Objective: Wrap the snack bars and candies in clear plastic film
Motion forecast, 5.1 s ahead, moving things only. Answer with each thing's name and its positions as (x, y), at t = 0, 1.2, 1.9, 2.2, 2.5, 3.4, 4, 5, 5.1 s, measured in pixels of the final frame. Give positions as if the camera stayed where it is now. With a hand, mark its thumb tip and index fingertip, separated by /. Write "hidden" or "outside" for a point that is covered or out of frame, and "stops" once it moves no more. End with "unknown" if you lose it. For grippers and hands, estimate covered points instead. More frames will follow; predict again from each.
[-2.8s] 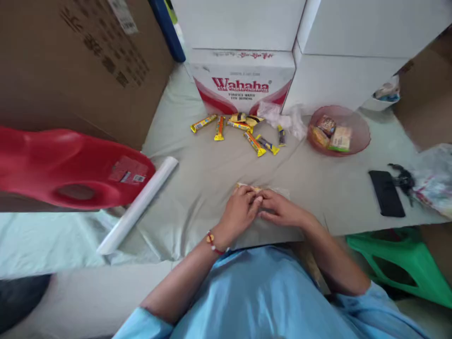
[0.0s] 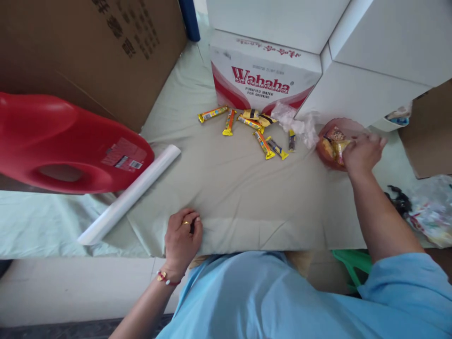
clear plastic film sheet: (298, 126) (299, 130) (265, 206) (265, 216) (265, 214) (256, 214) (276, 211) (244, 194) (246, 192)
left hand: (198, 218)/(200, 215) (196, 219)/(200, 218) (271, 213)/(266, 209) (270, 225)/(264, 221) (248, 213)/(241, 219) (236, 195)/(234, 204) (273, 230)/(263, 212) (221, 195)/(216, 197) (218, 193)/(214, 196)
right hand: (350, 144)/(347, 140) (296, 136)/(291, 140) (280, 230)/(271, 225) (277, 213)/(270, 212) (288, 207)/(283, 213) (283, 213)/(273, 213) (280, 210)/(275, 212) (278, 209)/(270, 200) (278, 205)/(274, 203)

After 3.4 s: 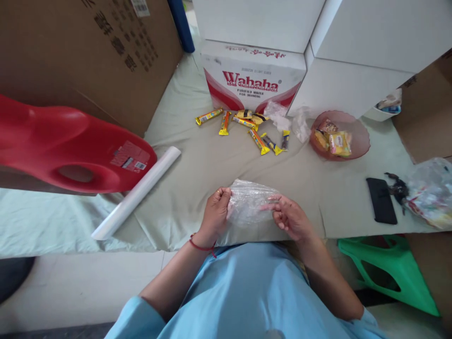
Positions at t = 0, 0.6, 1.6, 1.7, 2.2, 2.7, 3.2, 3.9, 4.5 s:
clear plastic film sheet: (251, 202) (269, 198) (239, 185) (241, 184) (249, 176) (252, 180) (244, 184) (246, 179) (244, 186)
left hand: (232, 187)/(232, 197) (268, 217)/(259, 202) (219, 189)/(214, 191) (216, 187)/(212, 191) (241, 189)/(238, 195) (236, 187)/(232, 191) (211, 198)/(205, 183) (211, 202)/(214, 203) (199, 189)/(203, 189)
right hand: (276, 200)/(269, 203) (273, 197)/(270, 201) (274, 199)/(266, 191) (273, 196)/(270, 194) (256, 207)/(260, 212) (280, 192)/(278, 200) (284, 204)/(284, 211) (264, 202)/(256, 205) (220, 245)/(215, 241)

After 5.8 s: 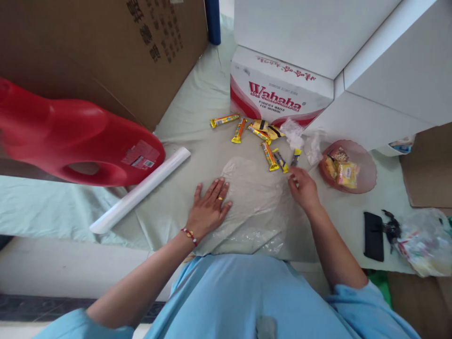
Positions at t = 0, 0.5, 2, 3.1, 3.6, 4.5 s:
clear plastic film sheet: (256, 204) (249, 211) stops
yellow snack packet with black stripe: (267, 129) (263, 127) (252, 202) (257, 206) (243, 200) (250, 203)
right hand: (289, 178)/(285, 169) (281, 129)/(279, 130) (263, 210)/(253, 211) (258, 214)/(253, 196) (246, 207)/(239, 190) (283, 217)/(279, 217)

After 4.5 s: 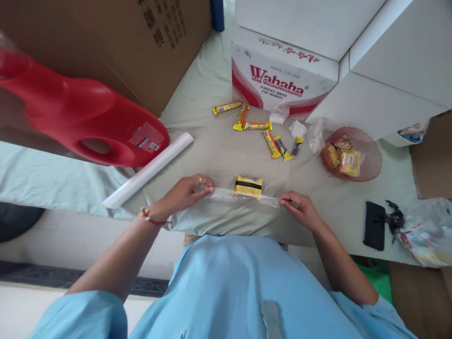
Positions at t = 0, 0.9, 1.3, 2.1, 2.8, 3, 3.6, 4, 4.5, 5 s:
clear plastic film sheet: (246, 193) (242, 182) (238, 183) (239, 175) (236, 176) (234, 176) (233, 177) (233, 179) (242, 181) (252, 187)
left hand: (215, 189)/(214, 190) (199, 171)/(199, 167) (242, 198)/(252, 189) (245, 196)/(253, 187) (240, 199)/(250, 190) (238, 199)/(242, 200) (213, 183)/(213, 178) (231, 177)/(221, 171) (244, 195)/(250, 188) (250, 202)/(259, 189)
right hand: (281, 201)/(278, 202) (250, 181)/(247, 172) (250, 178)/(247, 180) (252, 167)/(250, 168) (249, 188)/(244, 188) (243, 192)/(237, 193) (244, 196)/(233, 196) (245, 197)/(234, 198) (244, 200)/(237, 201) (265, 194)/(267, 189)

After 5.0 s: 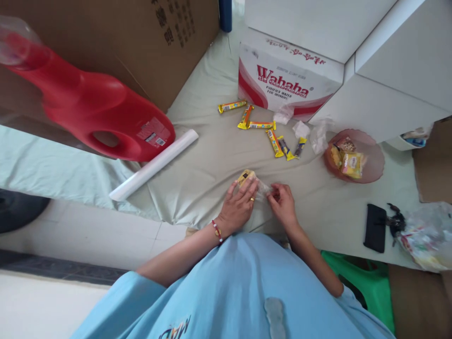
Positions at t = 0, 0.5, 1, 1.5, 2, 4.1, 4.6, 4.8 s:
clear plastic film sheet: (254, 185) (257, 187) (253, 181) (240, 177) (242, 175) (357, 147) stops
yellow snack packet with black stripe: (246, 181) (248, 181) (245, 181) (240, 177) (242, 175) (357, 147) stops
clear plastic film sheet: (319, 137) (319, 137) (319, 137) (319, 137) (319, 137) (319, 137) (324, 131) (310, 149)
left hand: (252, 200)/(261, 187) (241, 196)/(256, 184) (244, 197)/(257, 187) (226, 190)/(234, 180) (233, 190)/(241, 185) (220, 205)/(226, 202) (219, 205)/(225, 203) (221, 201)/(227, 201)
right hand: (267, 192)/(270, 187) (278, 189)/(279, 190) (265, 185)/(268, 188) (246, 173)/(238, 168) (236, 187)/(231, 171) unknown

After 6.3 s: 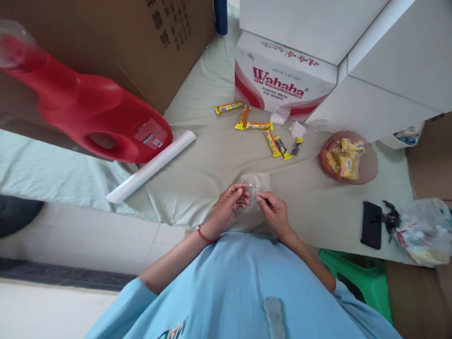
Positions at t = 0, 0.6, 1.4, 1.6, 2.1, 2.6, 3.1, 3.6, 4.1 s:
clear plastic film sheet: (254, 189) (254, 194) (257, 190) (256, 189) (280, 208) (266, 191) (249, 199) (252, 195) (249, 191)
left hand: (244, 190)/(247, 190) (239, 192)/(235, 192) (236, 191)/(228, 184) (231, 187)/(221, 176) (258, 200)/(250, 170) (253, 190)/(247, 194) (226, 183)/(219, 171) (231, 199)/(258, 193) (240, 202)/(242, 192)
right hand: (256, 199)/(252, 198) (285, 189)/(282, 192) (288, 187)/(289, 191) (295, 189)/(295, 194) (307, 202)/(297, 208) (310, 182)/(290, 181) (280, 188)/(283, 190) (276, 190)/(279, 192) (279, 189)/(282, 190)

